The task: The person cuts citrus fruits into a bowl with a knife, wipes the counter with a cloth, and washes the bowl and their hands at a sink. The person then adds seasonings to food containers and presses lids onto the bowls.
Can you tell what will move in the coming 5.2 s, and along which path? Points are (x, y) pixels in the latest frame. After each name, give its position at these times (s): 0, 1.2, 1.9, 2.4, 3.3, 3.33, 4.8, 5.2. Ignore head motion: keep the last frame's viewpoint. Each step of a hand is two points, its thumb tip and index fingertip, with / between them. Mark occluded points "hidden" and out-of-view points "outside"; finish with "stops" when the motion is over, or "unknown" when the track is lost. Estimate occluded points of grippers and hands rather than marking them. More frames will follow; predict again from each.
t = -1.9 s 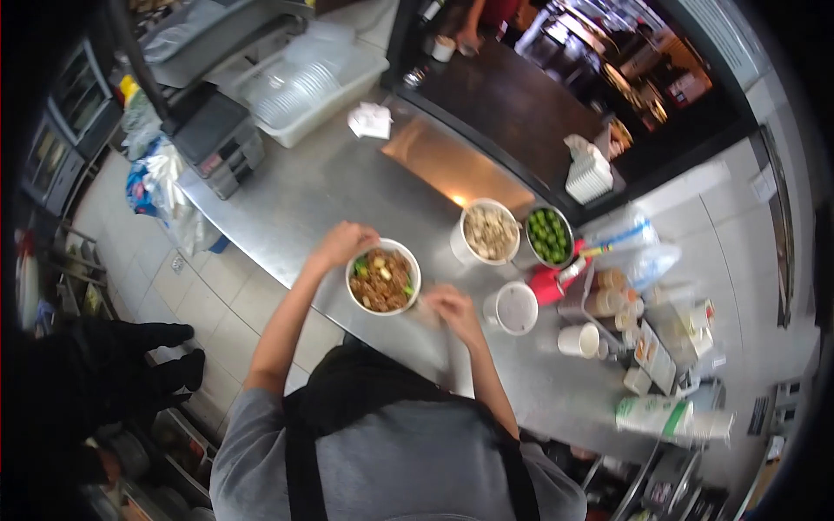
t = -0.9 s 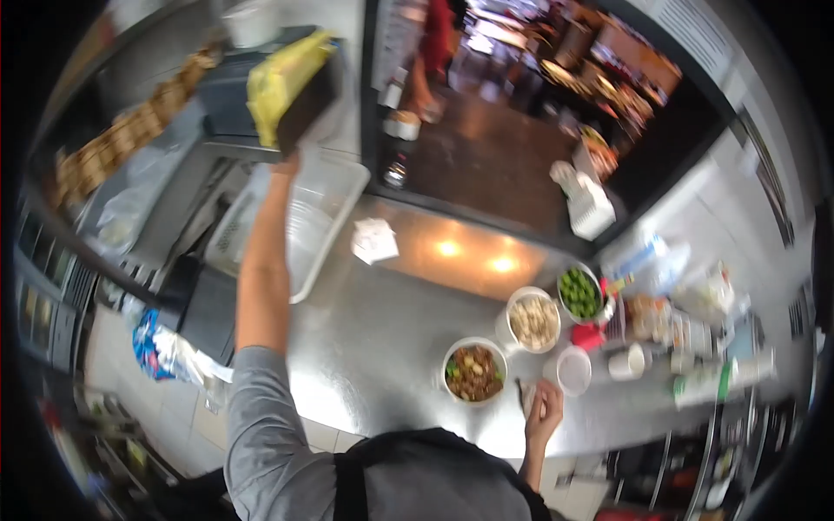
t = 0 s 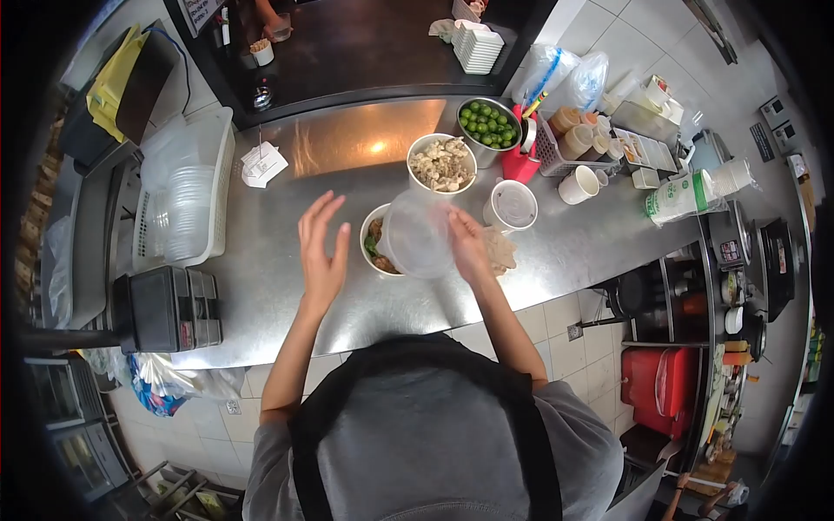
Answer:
white paper bowl of pale meat pieces: (442, 167) (442, 167) (442, 167) (442, 167) (442, 167) (442, 167) (417, 172) (419, 164)
clear round plastic lid: (421, 234) (392, 239) stops
clear round plastic lid: hidden hidden hidden (154, 166) (346, 132) (367, 142) (424, 165) (459, 160)
left hand: (348, 227)/(343, 203) (366, 215)/(360, 210) (356, 213)/(348, 205) (166, 132)/(161, 122) (331, 179)/(334, 172) (347, 187)/(350, 181) (391, 168)/(394, 153) (388, 169)/(387, 153)
right hand: (451, 215)/(441, 205) (416, 208)/(413, 215) (418, 211)/(416, 210) (445, 241)/(448, 224) (438, 194)/(438, 175) (442, 186)/(442, 168) (445, 148)/(441, 146) (470, 152)/(466, 147)

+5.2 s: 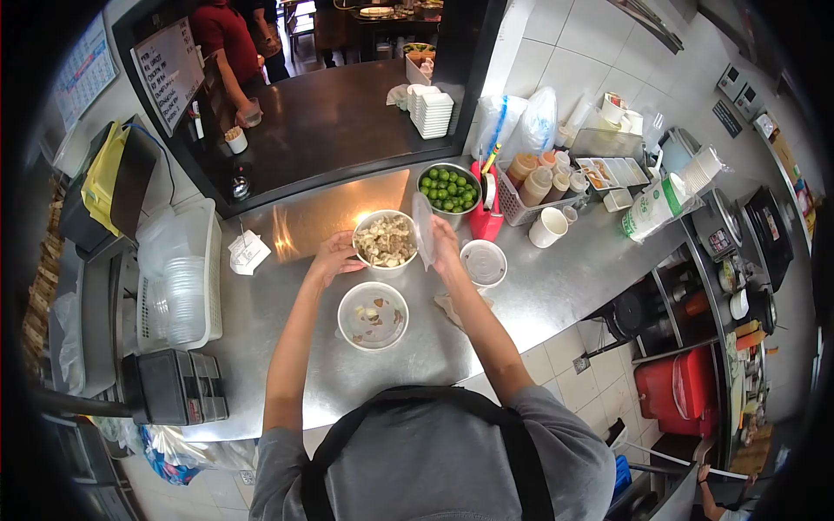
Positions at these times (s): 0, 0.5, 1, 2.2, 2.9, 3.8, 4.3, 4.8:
clear round plastic lid: (422, 231) (398, 228) (395, 223) (380, 240) (393, 231) (391, 232) (374, 240) (373, 240)
left hand: (356, 251)/(355, 235) (361, 253)/(356, 238) (365, 256)/(355, 244) (350, 219)/(359, 222) (376, 205)/(368, 212) (376, 208)/(375, 217) (354, 217)/(355, 222) (355, 218)/(360, 217)
right hand: (431, 222)/(427, 216) (422, 219)/(418, 215) (415, 208)/(410, 204) (404, 225)/(400, 215) (421, 216)/(417, 204) (416, 216)/(427, 209) (396, 215)/(394, 221) (387, 204)/(386, 204)

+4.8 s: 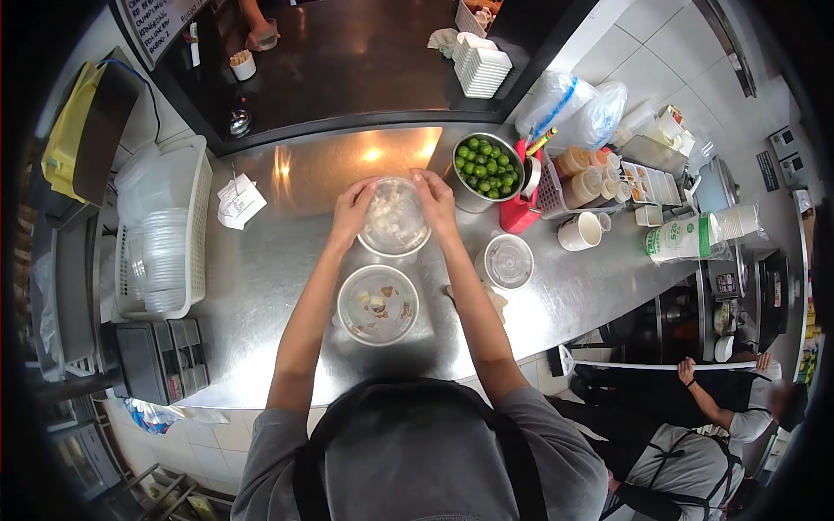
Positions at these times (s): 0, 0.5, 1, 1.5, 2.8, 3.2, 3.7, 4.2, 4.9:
clear round plastic lid: (392, 216) (399, 219) (455, 204) (359, 216) (383, 205) stops
left hand: (374, 186)/(380, 184) (372, 190)/(379, 190) (349, 233)/(352, 224) (301, 181)/(320, 177) (327, 179)/(351, 179) (352, 189)/(349, 184) (361, 181)/(354, 185) (366, 178)/(367, 178) (372, 176)/(376, 177)
right hand: (417, 177)/(414, 175) (434, 197)/(434, 193) (491, 188)/(482, 185) (374, 183)/(374, 172) (415, 182)/(413, 179) (420, 189)/(419, 179) (410, 178)/(415, 182) (405, 175)/(407, 182) (400, 176)/(400, 177)

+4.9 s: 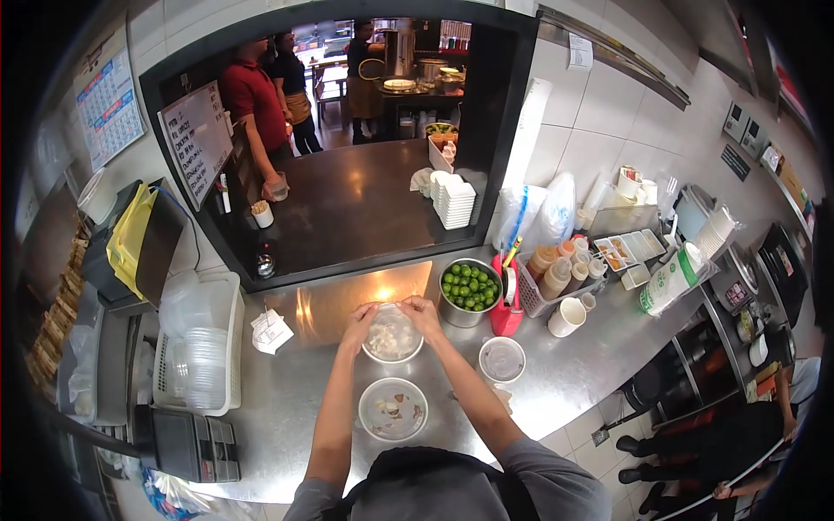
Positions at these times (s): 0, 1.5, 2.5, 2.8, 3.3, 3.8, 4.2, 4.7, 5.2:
white paper bowl of brown meat and broccoli: (392, 410) (392, 410) (394, 409) (429, 410) stops
clear round plastic lid: (392, 409) (392, 409) (394, 408) (430, 409) stops
strip of clear tape: hidden hidden hidden hidden hidden (550, 403) (532, 402) (492, 412) hidden
left hand: (376, 307)/(380, 308) (352, 323)/(359, 324) (363, 392)/(361, 384) (394, 398)/(376, 388) (513, 309)/(512, 324) (519, 311)/(514, 318) (512, 322)/(508, 324) (433, 360)/(425, 349) (392, 397)/(389, 393)
right hand: (398, 305)/(399, 307) (402, 307)/(399, 303) (415, 388)/(421, 374) (501, 368)/(509, 355) (513, 304)/(511, 304) (548, 413)/(548, 412) (540, 412)/(539, 410) (515, 432)/(510, 437) (459, 418)/(458, 420)

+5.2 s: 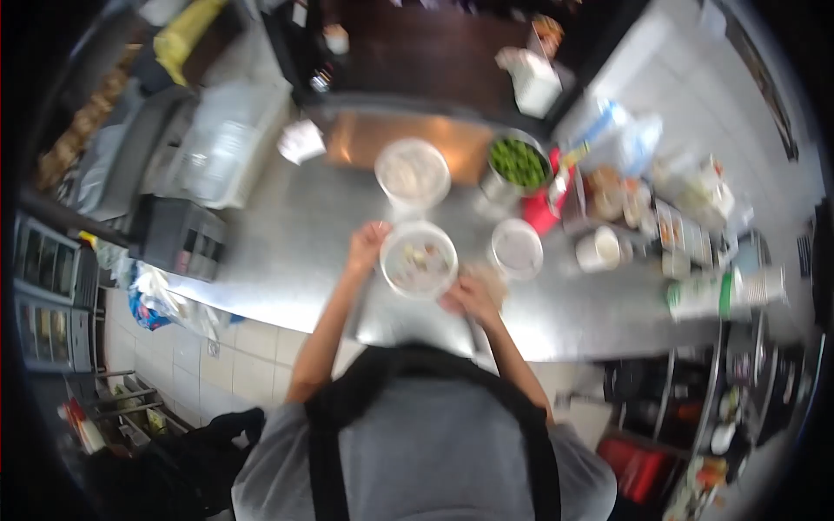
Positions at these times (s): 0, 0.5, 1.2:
white paper bowl of brown meat and broccoli: (418, 260) (414, 275) (160, 365)
clear round plastic lid: (418, 259) (414, 272) (159, 363)
left hand: (391, 234)/(390, 230) (390, 289)/(390, 255) (207, 329)/(196, 310)
right hand: (447, 289)/(446, 291) (454, 284)/(441, 272) unknown

